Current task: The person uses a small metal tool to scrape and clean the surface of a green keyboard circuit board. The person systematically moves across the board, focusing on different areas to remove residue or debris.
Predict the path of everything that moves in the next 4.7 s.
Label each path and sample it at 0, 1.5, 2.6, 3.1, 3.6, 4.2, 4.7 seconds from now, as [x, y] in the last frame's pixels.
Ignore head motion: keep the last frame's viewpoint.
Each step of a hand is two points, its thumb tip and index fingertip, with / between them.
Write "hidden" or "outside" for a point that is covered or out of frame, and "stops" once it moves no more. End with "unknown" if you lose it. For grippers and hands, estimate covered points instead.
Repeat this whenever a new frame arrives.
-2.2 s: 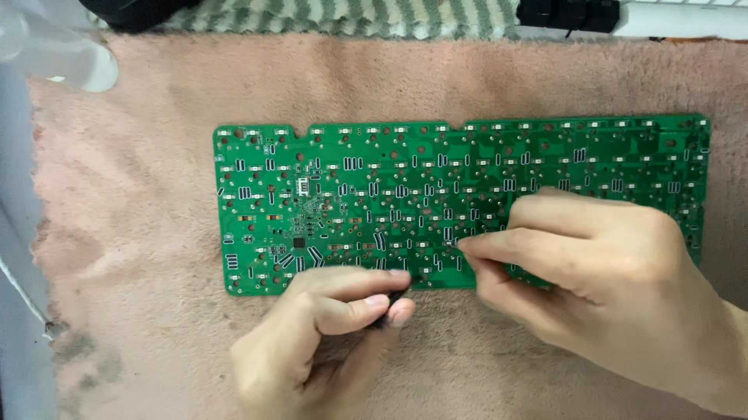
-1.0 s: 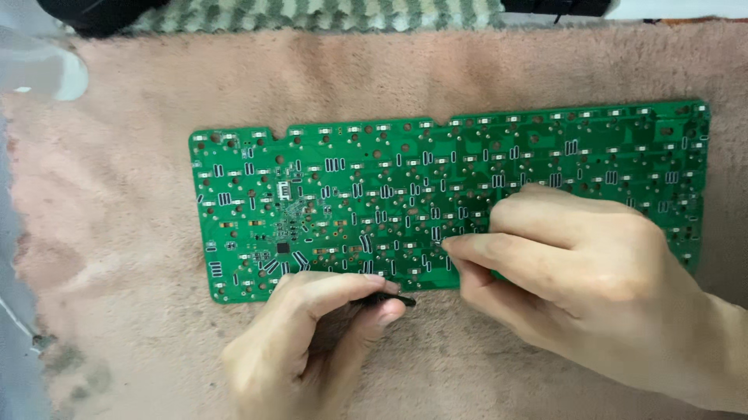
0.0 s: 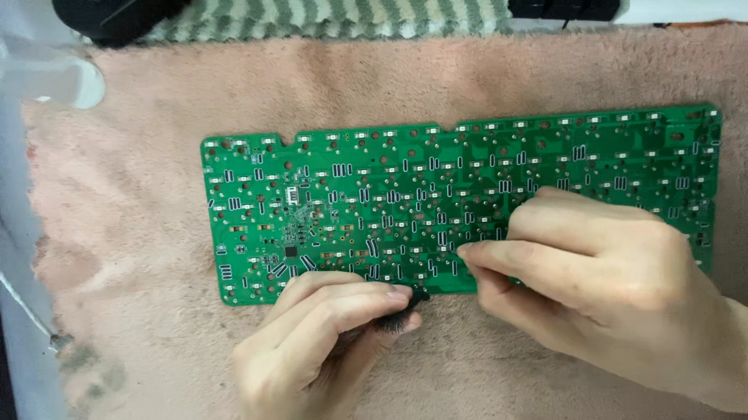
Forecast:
small metal screwdriver: hidden hidden [552, 292] [544, 294] [537, 284] [532, 280] [529, 284]
small black brush: [397, 312] [396, 305] [383, 344] [382, 343] stops
left hand: [415, 315]/[403, 297] [418, 306]/[399, 291] [405, 357]/[388, 341] [401, 352]/[386, 342] stops
right hand: [479, 274]/[475, 254] [480, 267]/[481, 244] [506, 294]/[493, 294] [493, 299]/[486, 301] [486, 284]/[490, 290] [488, 278]/[486, 281] [488, 280]/[487, 285]

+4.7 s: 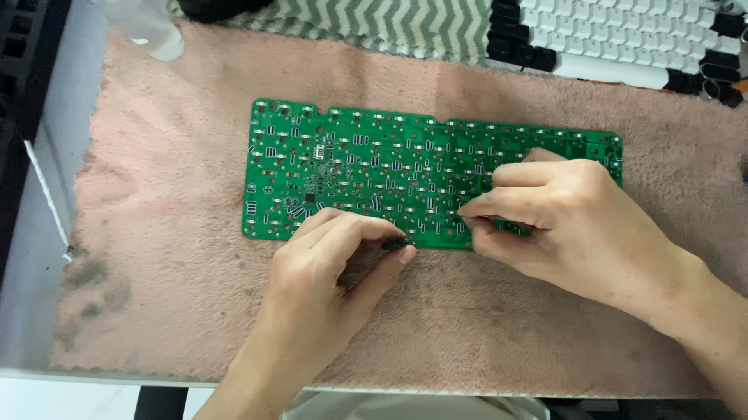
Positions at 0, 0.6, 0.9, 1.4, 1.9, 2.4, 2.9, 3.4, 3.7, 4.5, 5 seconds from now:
small metal screwdriver: [500, 219] [501, 218] [510, 222] [520, 219] [530, 216] [541, 214] [553, 211] [550, 197] [541, 213] hidden hidden
small black brush: [395, 244] [398, 244] [419, 256] [447, 268] [449, 262] [449, 259] [441, 263] stops
left hand: [409, 251]/[396, 243] [412, 251]/[401, 245] [431, 260]/[421, 255] [446, 267]/[454, 258] [441, 251]/[453, 254] [438, 249]/[454, 257] [445, 258]/[451, 255] stops
right hand: [472, 219]/[471, 221] [476, 210]/[475, 222] [482, 213]/[479, 220] [488, 215]/[485, 209] [487, 213]/[482, 201] [487, 213]/[484, 201] [512, 213]/[501, 206] [506, 202]/[496, 190] [506, 213]/[497, 203] [495, 215]/[491, 209] [497, 214]/[493, 210]

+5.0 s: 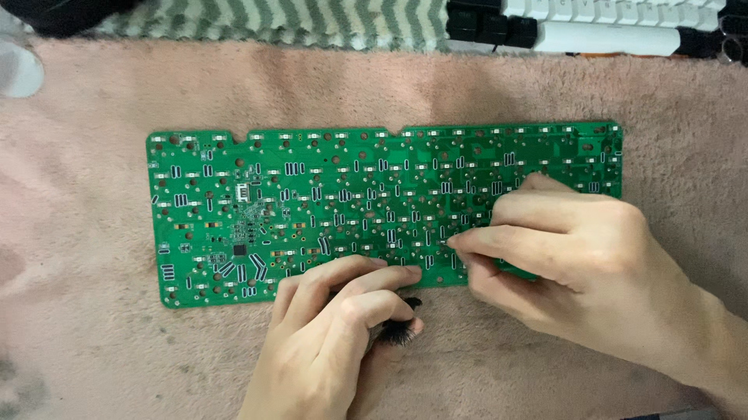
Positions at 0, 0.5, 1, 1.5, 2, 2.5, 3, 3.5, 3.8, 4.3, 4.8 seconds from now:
small metal screwdriver: hidden hidden [534, 249] hidden hidden hidden [556, 258] [596, 224] [575, 231] hidden hidden
small black brush: [396, 328] [400, 326] [398, 327] [398, 327] [399, 328] [396, 333] [391, 276] [451, 299] [487, 313] [467, 345] [469, 343]
left hand: [396, 322]/[411, 315] [401, 325]/[411, 317] [405, 326]/[409, 319] [400, 323]/[409, 316] [397, 326]/[408, 318] [400, 333]/[411, 324] [403, 262]/[397, 270] [464, 300]/[479, 286] [475, 333]/[480, 306] [461, 331]/[465, 328] [459, 327]/[462, 322]
right hand: [465, 254]/[460, 249] [473, 251]/[466, 247] [488, 248]/[480, 239] [473, 251]/[470, 241] [474, 248]/[473, 243] [481, 250]/[481, 244] [496, 256]/[493, 250] [537, 223]/[525, 214] [523, 239]/[514, 230] [497, 262]/[487, 244] [495, 263]/[489, 249]

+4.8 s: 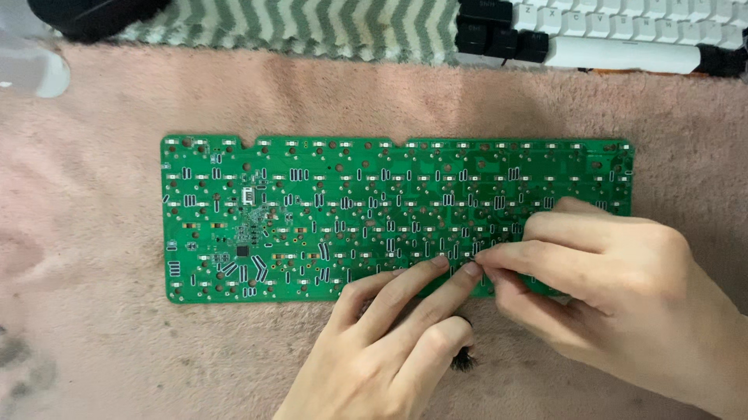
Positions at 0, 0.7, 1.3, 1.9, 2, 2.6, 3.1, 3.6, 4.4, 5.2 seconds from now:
right hand: [495, 277]/[489, 262] [492, 273]/[490, 259] [495, 270]/[490, 257] [494, 271]/[487, 254] [492, 273]/[486, 261] [511, 266]/[502, 259] stops

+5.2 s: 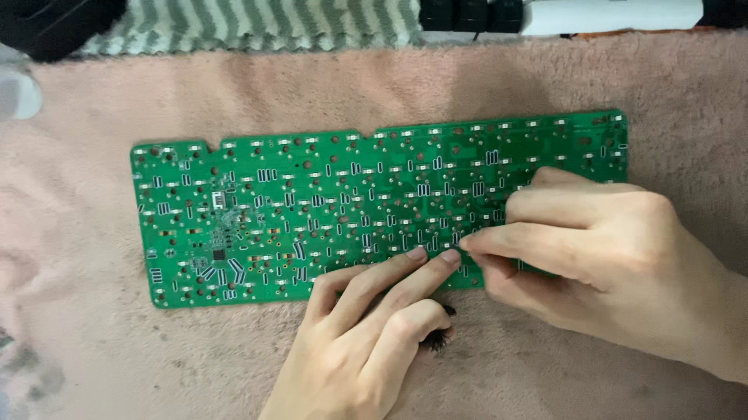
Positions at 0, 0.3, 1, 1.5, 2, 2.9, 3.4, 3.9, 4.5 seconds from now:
small metal screwdriver: hidden [603, 219] [606, 214] [544, 228] [493, 275] [494, 270] [496, 270] [514, 260] [510, 271]
small black brush: [436, 336] [423, 339] [337, 339] [440, 352] [375, 377] [380, 368] stops
left hand: [425, 320]/[440, 324] [412, 332]/[423, 339] [349, 348]/[337, 339] [437, 371]/[453, 352] [354, 385]/[393, 361] [358, 379]/[396, 358] [358, 384]/[397, 358] [371, 362]/[395, 357] [363, 369]/[395, 357]
right hand: [480, 256]/[472, 247] [530, 231]/[509, 219] [607, 215]/[543, 231] [488, 253]/[467, 238] [450, 284]/[461, 276] [452, 270]/[463, 273] [453, 266]/[461, 269] [474, 256]/[482, 257] [462, 268]/[474, 269]

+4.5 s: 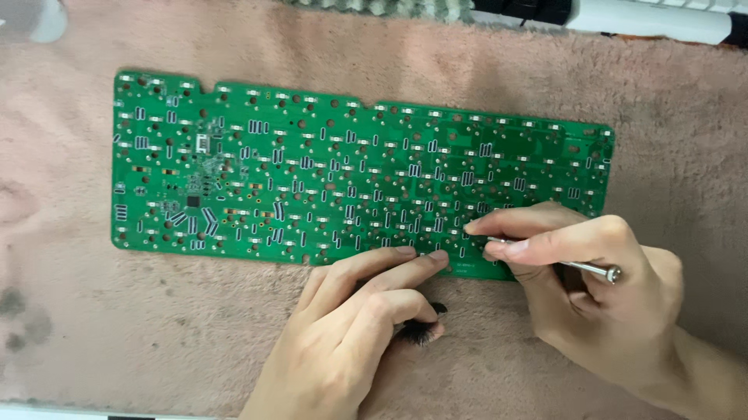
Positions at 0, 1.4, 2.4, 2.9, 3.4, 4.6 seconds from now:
small metal screwdriver: [554, 258] [589, 238] [580, 264] [583, 271] [580, 270] [592, 262]
small black brush: [417, 329] [414, 304] stops
left hand: [407, 327]/[431, 324] [426, 303]/[427, 295] [427, 305]/[425, 300] [425, 296]/[431, 295] [439, 291]/[434, 293] [432, 297]/[432, 293]
right hand: [502, 251]/[519, 251] [536, 237]/[556, 238] [532, 257]/[538, 258] [532, 260]/[543, 254] [544, 256]/[534, 258] [535, 263]/[550, 256]

